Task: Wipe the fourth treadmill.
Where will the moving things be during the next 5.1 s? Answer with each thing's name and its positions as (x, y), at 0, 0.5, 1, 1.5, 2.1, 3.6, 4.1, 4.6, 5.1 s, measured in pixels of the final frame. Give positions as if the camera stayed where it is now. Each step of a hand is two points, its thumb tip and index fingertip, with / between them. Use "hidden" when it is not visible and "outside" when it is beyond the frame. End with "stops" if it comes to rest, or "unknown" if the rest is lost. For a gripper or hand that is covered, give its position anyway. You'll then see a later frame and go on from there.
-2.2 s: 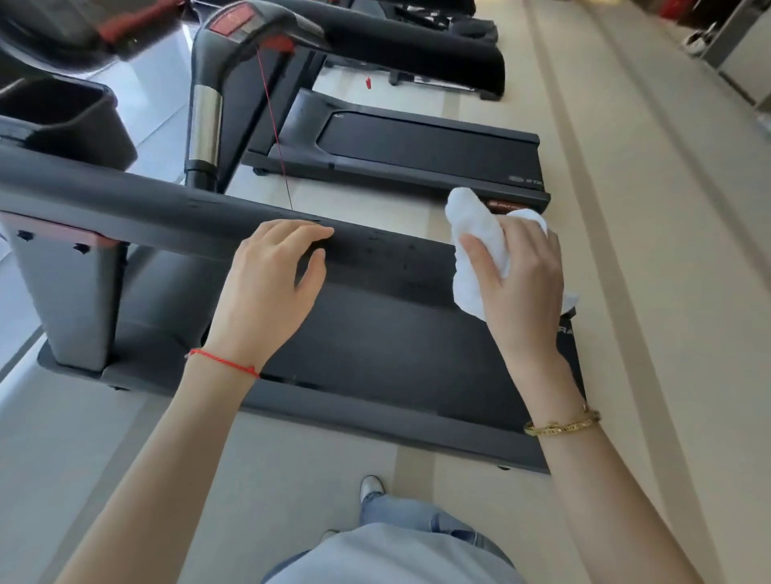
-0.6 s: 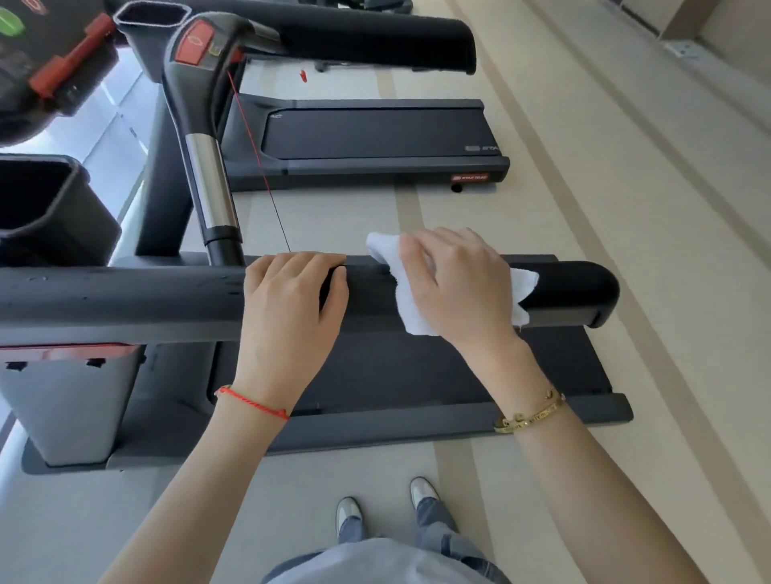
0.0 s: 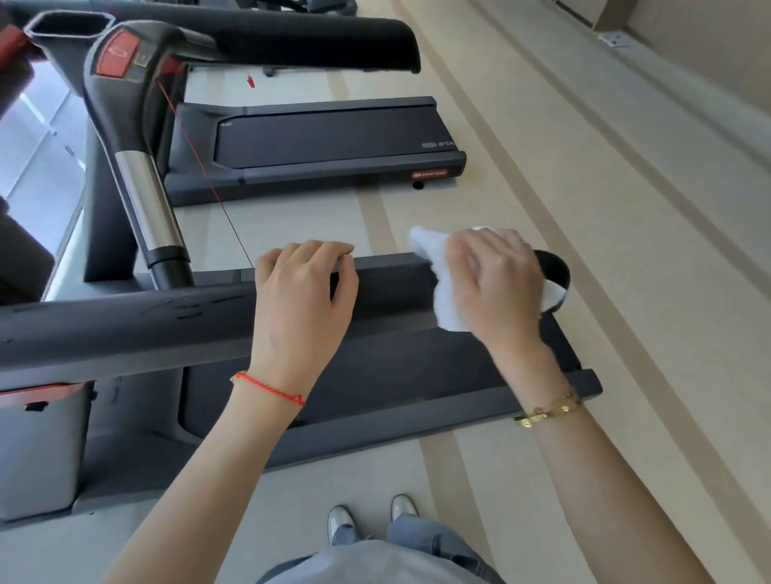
white cleaning cloth: (448, 279) (481, 270) (419, 278) (129, 324) outside (143, 305) (250, 295) (310, 295) (331, 290)
left hand: (339, 259)/(346, 255) (339, 253)/(348, 259) (222, 277)/(230, 263) outside/(8, 277) outside outside (146, 272)/(166, 281) (236, 263)/(247, 290) (225, 264)/(238, 294)
right hand: (463, 239)/(463, 266) (471, 222)/(485, 256) (405, 238)/(426, 263) (92, 277)/(140, 290) outside (114, 268)/(163, 290) (236, 258)/(268, 286) (308, 254)/(334, 284) (323, 241)/(352, 274)

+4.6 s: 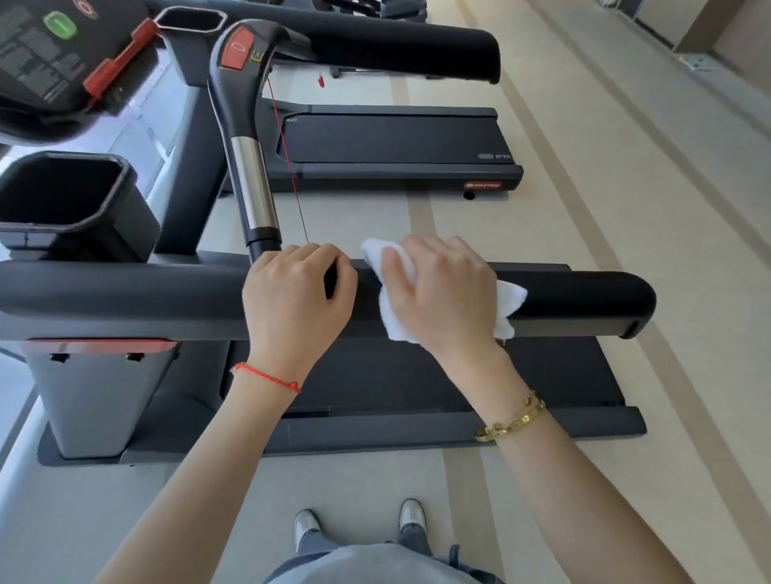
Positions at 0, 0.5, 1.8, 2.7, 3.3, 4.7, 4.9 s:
white cleaning cloth: (398, 289) (415, 287) (627, 292) (509, 287) (259, 275) (87, 262) (77, 258)
left hand: (334, 250)/(335, 277) (322, 250)/(327, 279) (460, 252)/(451, 297) (453, 254)/(452, 270) (181, 257)/(200, 252) outside outside
right hand: (402, 250)/(420, 281) (415, 239)/(436, 274) (649, 251)/(643, 287) (509, 239)/(518, 272) (256, 254)/(286, 264) (49, 234)/(102, 257) (42, 236)/(97, 256)

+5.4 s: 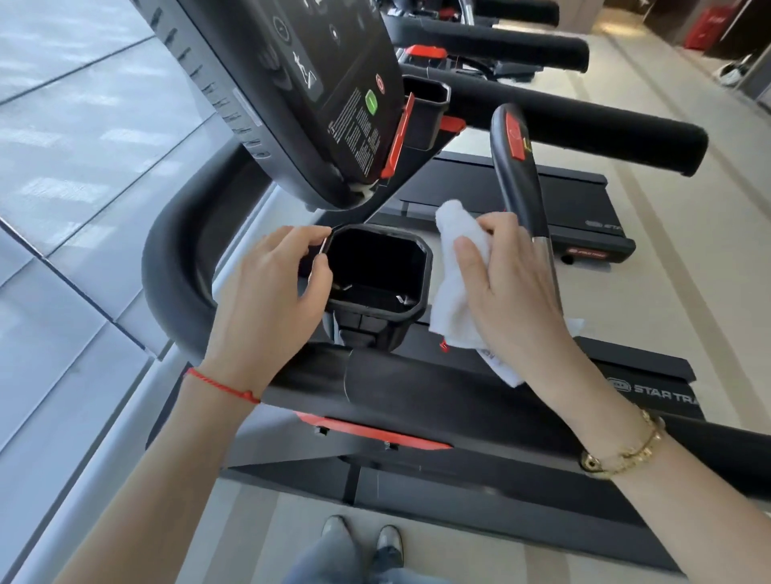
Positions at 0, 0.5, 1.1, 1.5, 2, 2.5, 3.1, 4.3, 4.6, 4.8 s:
white cleaning cloth: (460, 287) (421, 268) (419, 262) (414, 266) (418, 283) (419, 289) (386, 309) (440, 303) (430, 306) (431, 276)
left hand: (317, 255)/(330, 232) (316, 253)/(329, 224) (328, 258)/(333, 222) (328, 257)/(334, 222) (330, 264)/(335, 225) (331, 264)/(335, 224) (316, 255)/(332, 225) (323, 263)/(335, 226) stops
right hand: (465, 241)/(470, 232) (401, 228)/(396, 216) (392, 236)/(380, 212) (390, 236)/(383, 210) (405, 240)/(417, 226) (410, 235)/(424, 238) (374, 302)/(384, 270) (439, 240)/(432, 250) (423, 260)/(427, 256) (412, 230)/(411, 226)

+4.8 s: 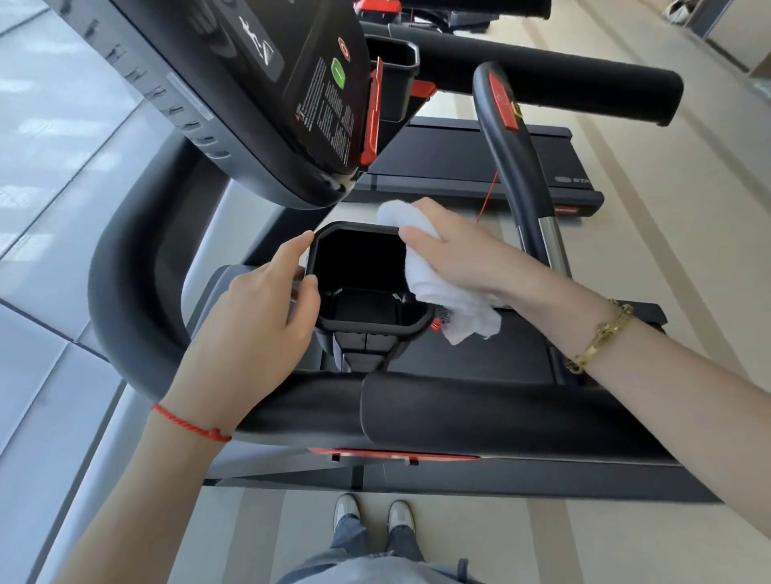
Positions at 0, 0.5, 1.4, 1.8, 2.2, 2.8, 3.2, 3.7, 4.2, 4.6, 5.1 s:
white cleaning cloth: (430, 272) (373, 249) (340, 247) (392, 253) (424, 282) (421, 307) (422, 325) (421, 324) (415, 262) (384, 256) (415, 280)
left hand: (313, 279)/(318, 231) (304, 270)/(313, 251) (291, 264)/(294, 233) (318, 275)/(311, 244) (318, 275)/(310, 243) (319, 275)/(311, 241) (318, 276)/(311, 243) (318, 277)/(311, 245) (317, 276)/(316, 256) (317, 276)/(320, 249) (316, 277)/(318, 243)
right hand: (405, 224)/(401, 218) (338, 232)/(317, 210) (324, 264)/(298, 230) (375, 238)/(367, 205) (412, 244)/(405, 214) (411, 257)/(427, 248) (416, 282)/(429, 289) (416, 277)/(431, 293) (377, 227)/(356, 213) (353, 234)/(344, 207) (401, 229)/(415, 229)

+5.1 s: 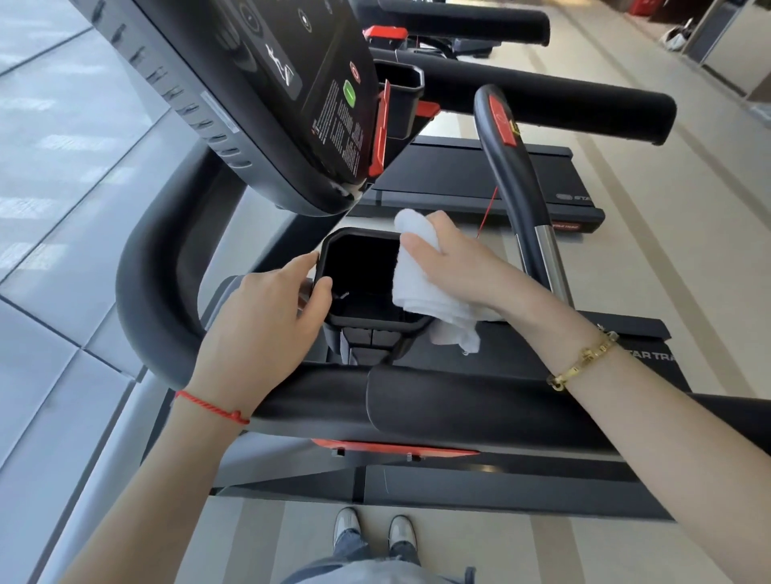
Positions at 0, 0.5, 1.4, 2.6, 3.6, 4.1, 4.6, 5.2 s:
white cleaning cloth: (418, 283) (418, 327) (429, 285) (379, 297) (367, 307) (372, 312) (367, 314) (362, 311)
right hand: (405, 234)/(418, 236) (403, 316)/(402, 272) (422, 240)/(419, 220) (385, 296)/(347, 286) (375, 308)/(379, 317) (394, 321)/(384, 311) (393, 316)/(377, 307) (388, 313)/(368, 309)

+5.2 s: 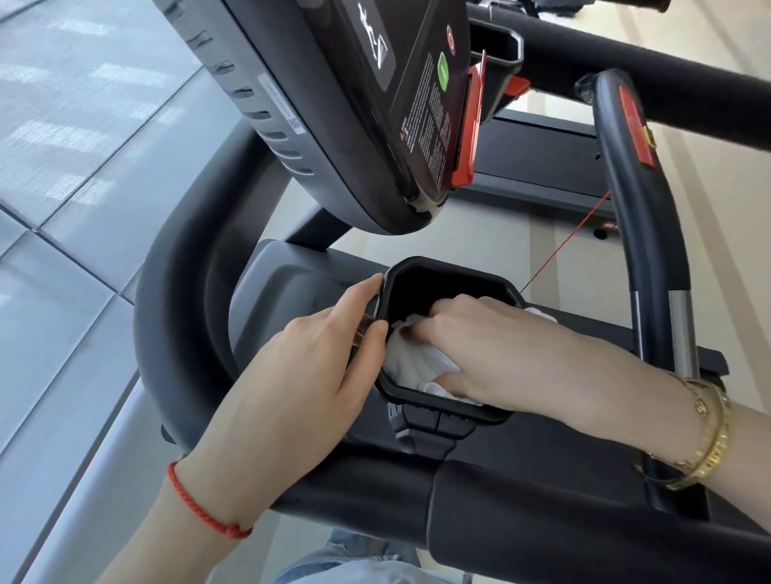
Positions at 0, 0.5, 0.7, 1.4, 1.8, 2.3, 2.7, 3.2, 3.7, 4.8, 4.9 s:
white cleaning cloth: (419, 359) (416, 355) (417, 357) (465, 339) (504, 298) (459, 280) (509, 299) (526, 365) (498, 292) (464, 286) (473, 288)
left hand: (385, 327)/(392, 272) (385, 328)/(390, 269) (384, 326)/(391, 269) (388, 329)/(390, 273) (381, 325)/(390, 279) (383, 326)/(392, 278) (383, 324)/(392, 277) (382, 325)/(391, 280) (381, 330)/(392, 284) (375, 340)/(378, 323) (375, 341)/(380, 325)
right hand: (451, 370)/(426, 356) (433, 365)/(412, 354) (462, 367)/(448, 358) (469, 343)/(454, 288) (498, 303)/(518, 243) (431, 301)/(454, 235) (483, 291)/(509, 273) (506, 318)/(520, 333) (477, 281)/(493, 253) (447, 291)/(461, 240) (452, 301)/(476, 246)

